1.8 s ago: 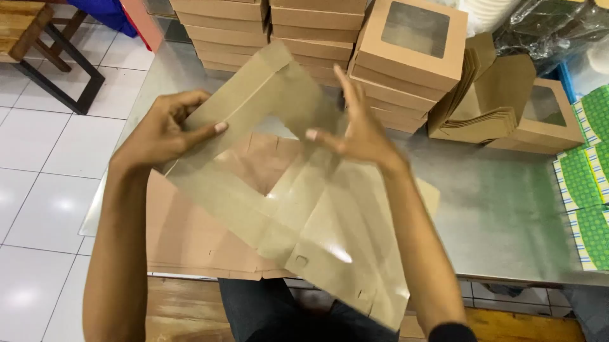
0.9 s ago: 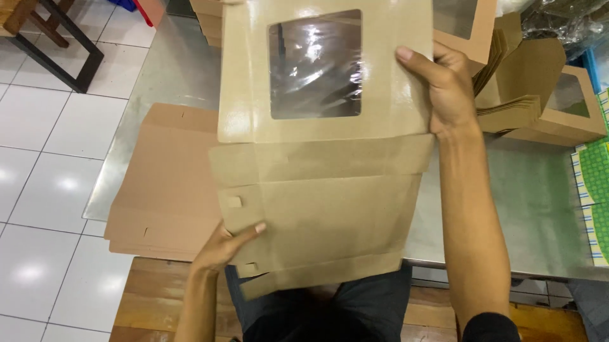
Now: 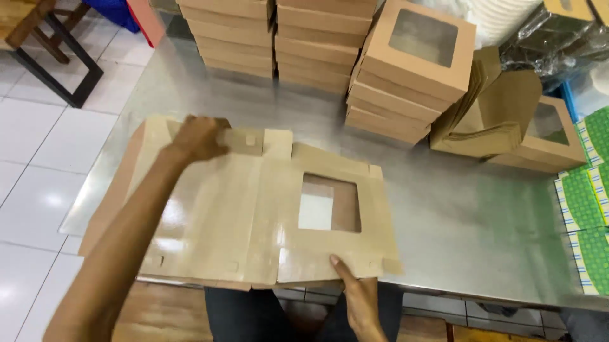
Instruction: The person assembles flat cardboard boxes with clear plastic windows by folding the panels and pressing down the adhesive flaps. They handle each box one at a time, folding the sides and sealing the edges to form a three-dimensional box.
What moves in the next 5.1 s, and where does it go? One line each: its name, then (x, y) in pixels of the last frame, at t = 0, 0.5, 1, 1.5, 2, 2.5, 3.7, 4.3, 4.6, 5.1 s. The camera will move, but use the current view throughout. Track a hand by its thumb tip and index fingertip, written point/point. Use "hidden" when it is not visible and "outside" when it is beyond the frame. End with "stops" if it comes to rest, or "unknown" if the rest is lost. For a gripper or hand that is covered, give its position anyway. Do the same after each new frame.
flat cardboard box blank with plastic window: (262, 207) (250, 208) (245, 202) (254, 203) (264, 200) (250, 198) stops
left hand: (224, 149)/(227, 131) (262, 166)/(244, 141) (257, 165)/(240, 139) (255, 166)/(240, 136) (362, 190)/(373, 161) (392, 298)/(400, 262) (347, 231)/(357, 189) (356, 237)/(351, 190) (353, 239)/(353, 190) (352, 239)/(353, 189)
right hand: (334, 258)/(348, 241) (328, 269)/(322, 271) (307, 189)/(315, 171) (355, 210)/(362, 180) (371, 206)/(379, 187) (370, 204)/(374, 183) (355, 211)/(351, 196) (357, 177)/(368, 158) (356, 192)/(372, 160) (355, 232)/(371, 187)

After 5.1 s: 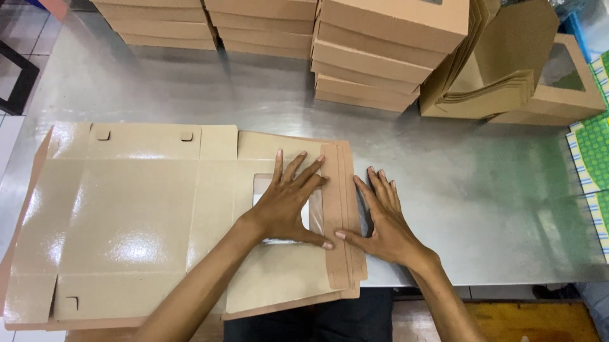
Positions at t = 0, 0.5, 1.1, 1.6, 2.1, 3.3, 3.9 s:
flat cardboard box blank with plastic window: (188, 220) (191, 221) (186, 223) (190, 225) (189, 227) (187, 242) (186, 237)
left hand: (333, 252)/(329, 185) (332, 252)/(330, 177) (334, 253)/(330, 185) (335, 255)/(331, 185) (334, 255)/(330, 187) (266, 318)/(257, 240) (223, 294)/(230, 282)
right hand: (338, 237)/(353, 177) (341, 271)/(360, 201) (340, 210)/(355, 166) (337, 165)/(353, 134) (340, 201)/(353, 160) (353, 234)/(342, 221) (353, 222)/(353, 210)

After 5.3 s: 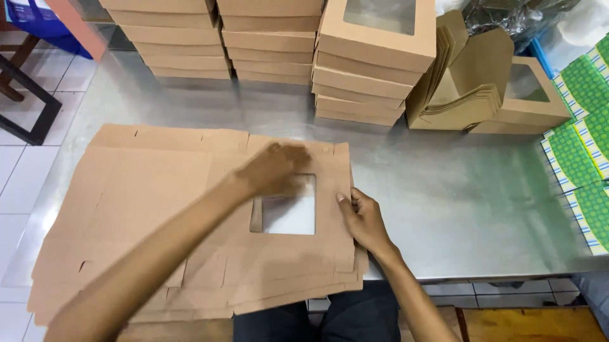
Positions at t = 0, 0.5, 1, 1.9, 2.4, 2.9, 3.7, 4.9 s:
left hand: (302, 185)/(308, 162) (322, 217)/(322, 193) (322, 214)/(322, 192) (326, 197)/(326, 177) (322, 217)/(321, 181) (321, 222)/(320, 177) (320, 236)/(322, 178) (320, 237)/(319, 186)
right hand: (343, 199)/(336, 203) (354, 206)/(350, 196) (349, 217)/(357, 178) (334, 218)/(323, 197) (342, 202)/(346, 191) (331, 173)/(343, 151) (331, 234)/(341, 189) (330, 177)/(346, 169)

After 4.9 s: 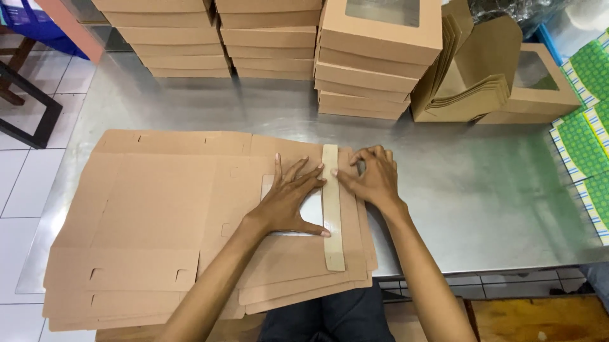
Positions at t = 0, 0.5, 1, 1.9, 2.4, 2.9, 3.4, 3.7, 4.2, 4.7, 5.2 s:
flat cardboard box blank with plastic window: (202, 211) (203, 211) (202, 213) (217, 220) (220, 195) (200, 183) (213, 173) (222, 161) (217, 224) (214, 221) (224, 223)
left hand: (330, 237)/(326, 185) (330, 238)/(325, 187) (329, 239)/(326, 187) (305, 286)/(321, 268) (309, 230)/(327, 213) (302, 226)/(299, 163) (308, 262)/(243, 151) (310, 281)/(274, 177) (347, 339)/(363, 298) (359, 274)/(355, 235) (355, 271)/(355, 240)
right hand: (337, 176)/(353, 166) (339, 178)/(354, 154) (335, 240)/(353, 198) (364, 190)/(355, 178) (374, 168)/(366, 158) (397, 208)/(396, 227) (403, 207)/(410, 211) (395, 205)/(402, 206) (363, 212)/(358, 220) (364, 214)/(352, 217) (377, 260)/(361, 229)

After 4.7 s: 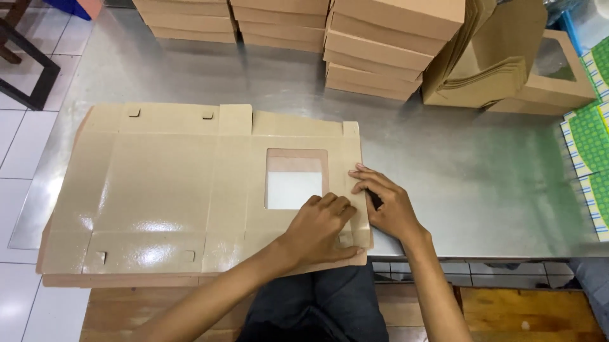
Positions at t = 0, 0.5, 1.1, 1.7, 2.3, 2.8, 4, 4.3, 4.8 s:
flat cardboard box blank with plastic window: (211, 188) (221, 189) (229, 192) (226, 185) (224, 185) (221, 189) (212, 195) (210, 192) (213, 182)
left hand: (353, 251)/(353, 213) (351, 247)/(353, 218) (350, 220)/(356, 206) (354, 217)/(357, 207) (353, 218)/(355, 209) (354, 218)/(352, 210) (342, 177)/(349, 157) (346, 168)/(351, 132) (348, 176)/(347, 165)
right hand: (364, 193)/(352, 194) (373, 239)/(359, 207) (365, 226)/(364, 207) (353, 226)/(359, 178) (367, 225)/(364, 179) (352, 227)/(358, 179) (377, 175)/(372, 161) (368, 129)/(367, 119) (354, 146)/(353, 124)

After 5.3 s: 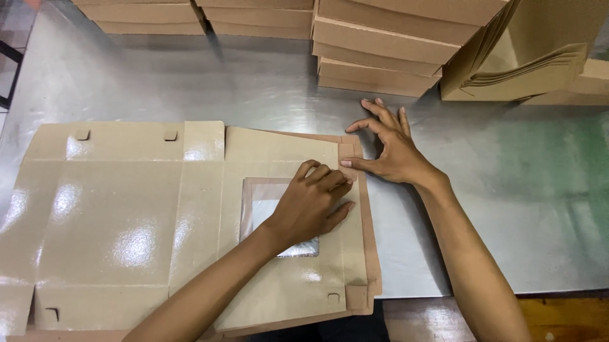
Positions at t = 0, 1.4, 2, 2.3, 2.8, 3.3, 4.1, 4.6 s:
flat cardboard box blank with plastic window: (179, 226) (175, 228) (181, 230) (180, 234) (186, 229) (190, 236) (188, 235) (192, 225)
left hand: (348, 203)/(348, 188) (339, 193)/(345, 188) (338, 179)/(353, 168) (343, 148)/(348, 140) (359, 122)/(356, 119) (346, 150)/(340, 122) (352, 198)/(341, 164) (360, 239)/(343, 170)
right hand: (343, 166)/(347, 132) (346, 168)/(347, 125) (356, 141)/(351, 129) (387, 157)/(386, 141) (359, 295)/(361, 232) (376, 289)/(370, 231) (363, 275)/(356, 249) (343, 272)/(336, 167)

